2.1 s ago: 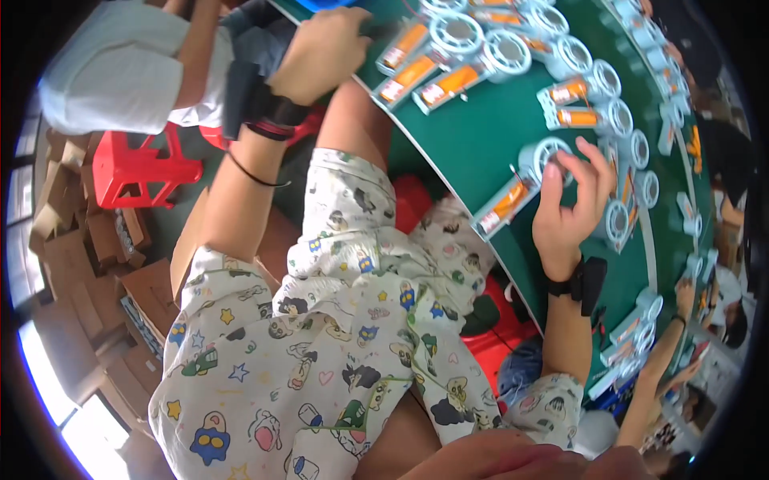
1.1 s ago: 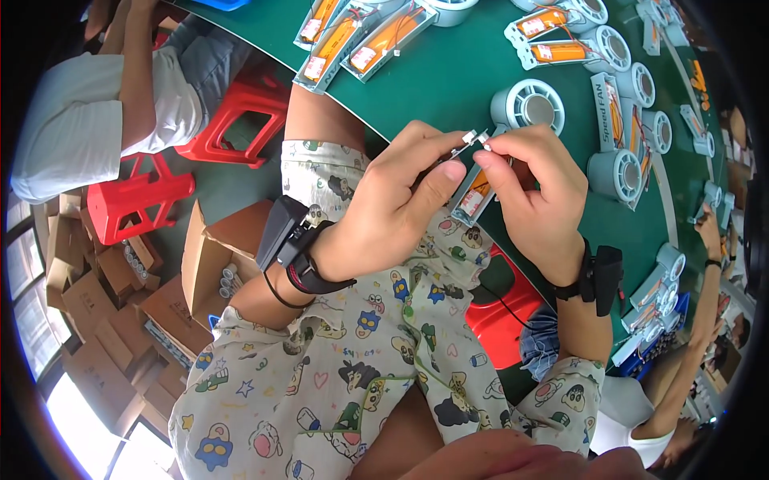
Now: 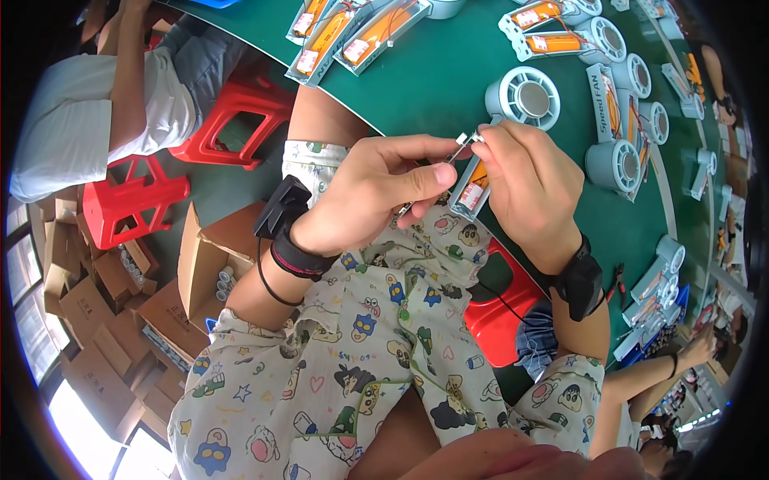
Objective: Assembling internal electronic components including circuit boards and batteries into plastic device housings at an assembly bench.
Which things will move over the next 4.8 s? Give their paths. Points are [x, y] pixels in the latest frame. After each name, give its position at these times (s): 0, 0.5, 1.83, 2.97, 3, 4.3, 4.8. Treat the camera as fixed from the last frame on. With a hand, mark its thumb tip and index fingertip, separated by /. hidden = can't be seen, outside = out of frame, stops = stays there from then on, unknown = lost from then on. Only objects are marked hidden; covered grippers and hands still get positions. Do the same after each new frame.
black circuit board: [437, 172] [436, 175] [446, 187] [443, 163] [443, 163] [447, 159] [446, 153]
left hand: [453, 170]/[464, 156] [444, 167]/[472, 164] [473, 215]/[460, 166] [456, 177]/[453, 139] [457, 177]/[453, 140] [455, 177]/[456, 138] [449, 169]/[451, 130]
right hand: [477, 145]/[487, 132] [480, 147]/[483, 131] [508, 177]/[502, 156] [523, 139]/[533, 123] [524, 138]/[535, 123] [511, 155]/[503, 141] [507, 152]/[495, 138]

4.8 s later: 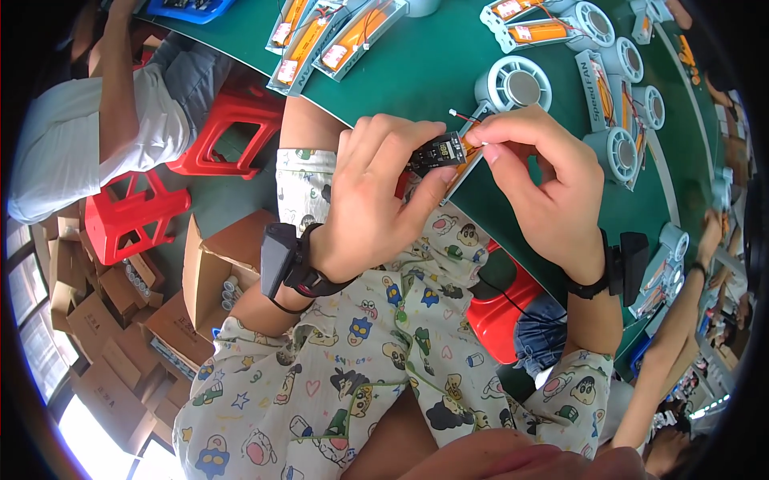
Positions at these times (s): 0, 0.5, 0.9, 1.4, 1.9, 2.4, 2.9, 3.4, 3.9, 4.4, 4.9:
black circuit board: [434, 154] [436, 151] [440, 148] [440, 145] [442, 142] [440, 148] [457, 155] [468, 166] [447, 145] [450, 146] [463, 149]
left hand: [438, 169]/[437, 130] [435, 164]/[441, 123] [442, 167]/[449, 121] [442, 166]/[453, 118] [445, 166]/[456, 116] [447, 169]/[460, 120] [449, 173]/[459, 123] [451, 177]/[473, 129] [440, 163]/[450, 116] [445, 162]/[457, 118] [443, 160]/[462, 122]
right hand: [496, 148]/[482, 134] [492, 143]/[478, 135] [484, 151]/[480, 136] [487, 150]/[485, 139] [489, 152]/[495, 133] [492, 153]/[495, 135] [501, 145]/[494, 113] [494, 133]/[484, 116] [487, 147]/[489, 136] stops

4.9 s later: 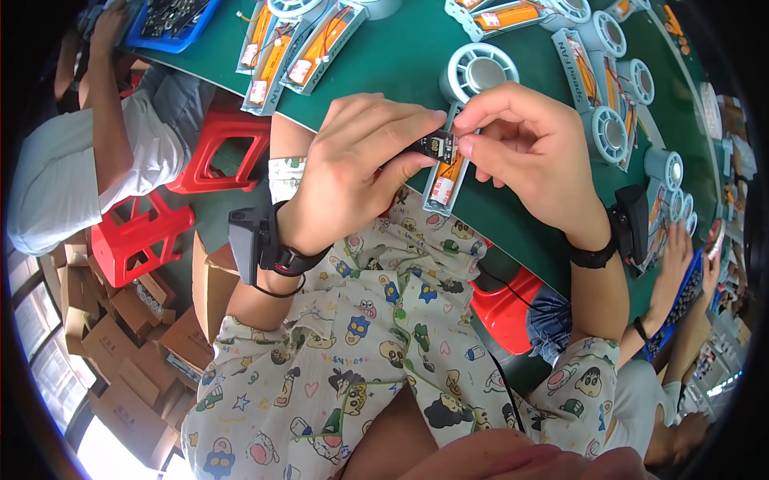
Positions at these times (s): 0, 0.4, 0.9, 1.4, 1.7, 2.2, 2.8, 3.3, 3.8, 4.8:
light blue handheld fan housing with battery: [463, 116] [464, 119] [472, 122] [468, 123] [467, 121] [464, 120] [469, 120] [464, 111] [465, 111] [606, 17]
black circuit board: [433, 146] [437, 146] [430, 141] [440, 139] [436, 145] [438, 141] [446, 166] [488, 155] [482, 152] [607, 20]
left hand: [414, 160]/[427, 119] [401, 157]/[427, 115] [407, 160]/[421, 115] [434, 160]/[426, 131] [436, 162]/[425, 139] [441, 158]/[430, 138] [426, 135]/[438, 126] [475, 134]/[444, 109] [455, 148]/[435, 127] [618, 5]/[610, 9]
right hand: [457, 145]/[452, 126] [452, 149]/[452, 134] [455, 142]/[459, 128] [463, 137]/[464, 115] [476, 153]/[469, 128] [478, 149]/[474, 121] [478, 156]/[482, 137] [486, 112]/[493, 103] [480, 120]/[478, 124] [426, 100]/[428, 105]

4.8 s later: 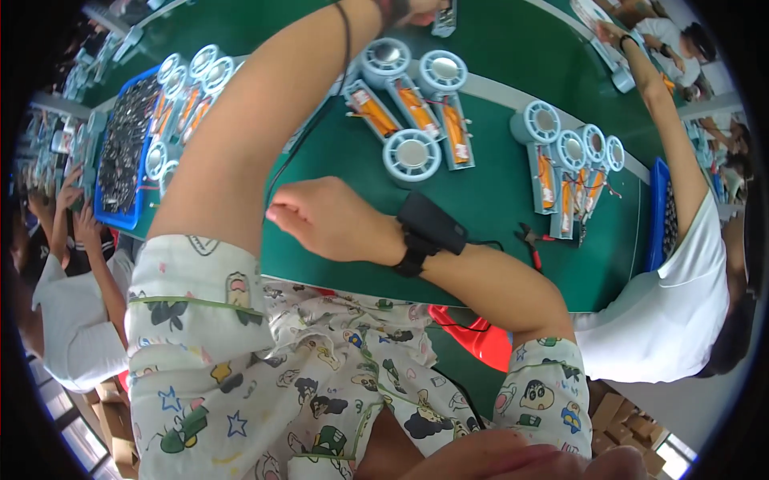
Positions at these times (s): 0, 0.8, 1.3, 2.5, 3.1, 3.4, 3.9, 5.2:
light blue handheld fan housing with battery: [445, 17] hidden hidden [183, 60] [183, 60] [183, 60] [183, 60] hidden
black circuit board: [445, 19] hidden hidden [168, 87] [168, 87] [168, 87] [168, 87] hidden
light blue handheld fan housing with battery: [449, 104] [469, 95] [463, 127] [299, 246] [305, 221] stops
left hand: outside/[440, 6] [498, 60]/[498, 34] [486, 94]/[485, 68] [305, 192]/[280, 165] [136, 188]/[135, 127] [125, 191]/[134, 142] [142, 182]/[137, 136] [141, 159]/[135, 143]
right hand: [276, 215]/[286, 214] [281, 219]/[294, 220] [288, 220]/[287, 214] [331, 173]/[328, 162] [323, 192]/[304, 172] [314, 199]/[297, 180] [318, 197]/[298, 179] [312, 193]/[297, 176]

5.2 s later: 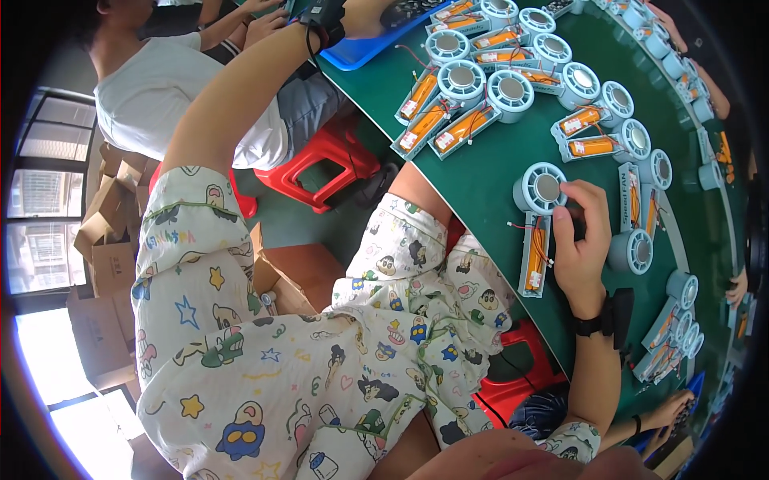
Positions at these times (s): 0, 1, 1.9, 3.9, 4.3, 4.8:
black circuit board: hidden [418, 46] [377, 10] [500, 241] [490, 245] [489, 243]
left hand: [385, 24]/[389, 6] [421, 64]/[395, 48] [376, 36]/[372, 27] [496, 258]/[497, 230] [499, 265]/[498, 231] [501, 263]/[493, 227]
right hand: [560, 207]/[564, 186] [559, 208]/[562, 185] [544, 209]/[554, 185] [515, 249]/[517, 241] [518, 240]/[523, 236] [525, 240]/[528, 234]

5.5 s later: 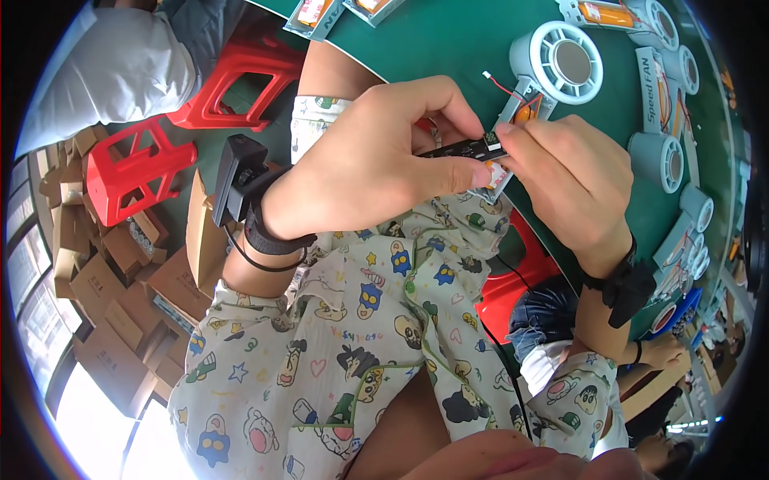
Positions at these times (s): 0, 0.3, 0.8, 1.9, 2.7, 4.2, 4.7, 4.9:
black circuit board: [463, 150] [460, 133] [461, 125] [487, 142] [492, 144] [518, 152] [513, 158] [512, 162]
left hand: [478, 177]/[470, 134] [480, 167]/[482, 116] [469, 147]/[481, 95] [473, 164]/[497, 118] [474, 163]/[500, 117] [488, 163]/[515, 126] [482, 173]/[507, 137] [485, 172]/[511, 139]
right hand: [516, 156]/[513, 131] [529, 168]/[535, 129] [539, 176]/[536, 145] [537, 140]/[538, 131] [536, 154]/[531, 142] [543, 118]/[525, 83] [546, 138]/[528, 121] [547, 147]/[533, 127]

